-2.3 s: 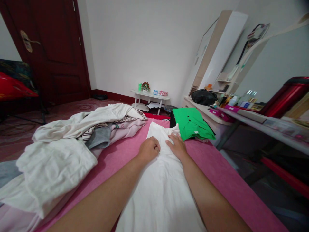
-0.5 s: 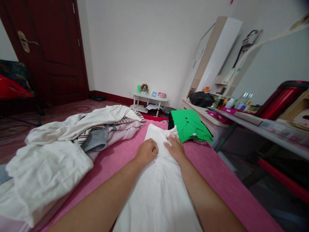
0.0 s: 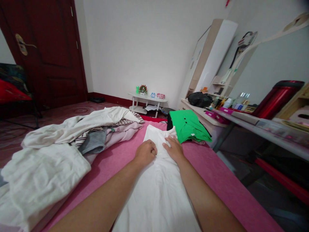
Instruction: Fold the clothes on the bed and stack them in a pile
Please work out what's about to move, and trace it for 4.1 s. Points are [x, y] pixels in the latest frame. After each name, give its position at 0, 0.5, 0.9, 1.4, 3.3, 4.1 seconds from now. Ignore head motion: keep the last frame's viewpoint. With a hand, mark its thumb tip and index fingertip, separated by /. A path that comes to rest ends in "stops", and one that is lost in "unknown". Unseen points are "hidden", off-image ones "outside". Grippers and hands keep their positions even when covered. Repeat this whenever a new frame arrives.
white T-shirt with teal lettering: [157, 182] [158, 185] [157, 201] outside [168, 140] [157, 181]
left hand: [152, 153]/[156, 154] [152, 152]/[156, 154] [148, 153]/[154, 145] [120, 207]/[140, 201] unknown
right hand: [164, 144]/[165, 139] [164, 141]/[165, 136] [162, 147]/[164, 140] [194, 206]/[177, 193] [192, 116]/[195, 113] [163, 139]/[160, 129]

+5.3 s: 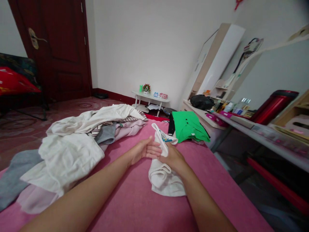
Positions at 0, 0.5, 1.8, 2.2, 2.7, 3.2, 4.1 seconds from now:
white T-shirt with teal lettering: [165, 166] [184, 119] [187, 125] stops
white long-sleeved shirt: [77, 139] [77, 139] [77, 139] [77, 139] [82, 129] [124, 123] [145, 149]
left hand: [156, 140]/[160, 148] [151, 149]/[155, 150] [151, 149]/[154, 149] [154, 176]/[158, 163] [69, 134]/[70, 126] [152, 104]/[150, 100] [151, 168]/[154, 156]
right hand: [162, 155]/[163, 147] [188, 115]/[188, 111] [172, 141]/[179, 137] [168, 152]/[174, 147] [169, 152]/[174, 147] [173, 149]/[173, 148] [174, 152]/[174, 149]

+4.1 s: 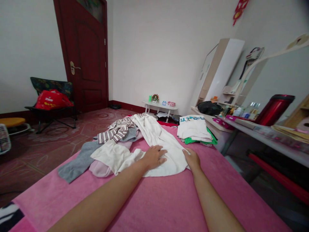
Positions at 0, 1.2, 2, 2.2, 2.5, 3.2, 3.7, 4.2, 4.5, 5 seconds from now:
white long-sleeved shirt: [159, 148] [166, 159] [145, 144] [146, 152] [147, 149] [152, 144] [181, 131] [178, 135] [169, 147] [168, 147]
left hand: [166, 160]/[167, 152] [210, 194]/[196, 193] [142, 124]/[142, 121] [137, 122]/[137, 121] [134, 120]/[135, 117] [145, 122]/[146, 122] [153, 117]/[152, 118] [161, 96]/[154, 89] [144, 138]/[148, 135] [144, 148]/[142, 151]
right hand: [184, 150]/[184, 149] [183, 144]/[182, 142] [140, 174]/[135, 155] [126, 206]/[131, 168] [154, 174]/[151, 171] [157, 164]/[159, 153] [232, 127]/[232, 121] unknown

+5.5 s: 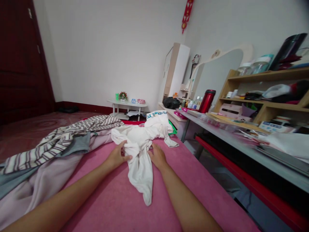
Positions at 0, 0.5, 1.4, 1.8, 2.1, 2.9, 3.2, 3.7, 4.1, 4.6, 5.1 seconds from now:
white long-sleeved shirt: [139, 145] [135, 143] [137, 144] [135, 143] [133, 145] [135, 145] [135, 158] [128, 192] [134, 184] [138, 180] [132, 180]
right hand: [150, 151]/[150, 147] [152, 152]/[149, 144] [149, 152]/[145, 147] [151, 150]/[149, 143] [149, 152]/[148, 142] [164, 136]/[163, 134] [179, 116]/[180, 114] [150, 141]/[146, 139] unknown

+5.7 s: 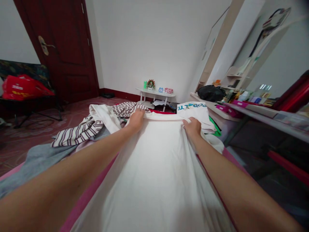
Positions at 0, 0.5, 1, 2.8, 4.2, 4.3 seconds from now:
white long-sleeved shirt: [159, 168] [154, 171] [154, 176] [148, 188] [156, 156] [156, 156]
left hand: [143, 119]/[144, 116] [150, 129]/[150, 121] [148, 141]/[149, 134] outside [151, 150]/[149, 139] [151, 150]/[148, 139]
right hand: [184, 123]/[185, 123] [169, 133]/[169, 126] [169, 141]/[169, 135] outside [158, 123]/[163, 120] [158, 125]/[163, 121]

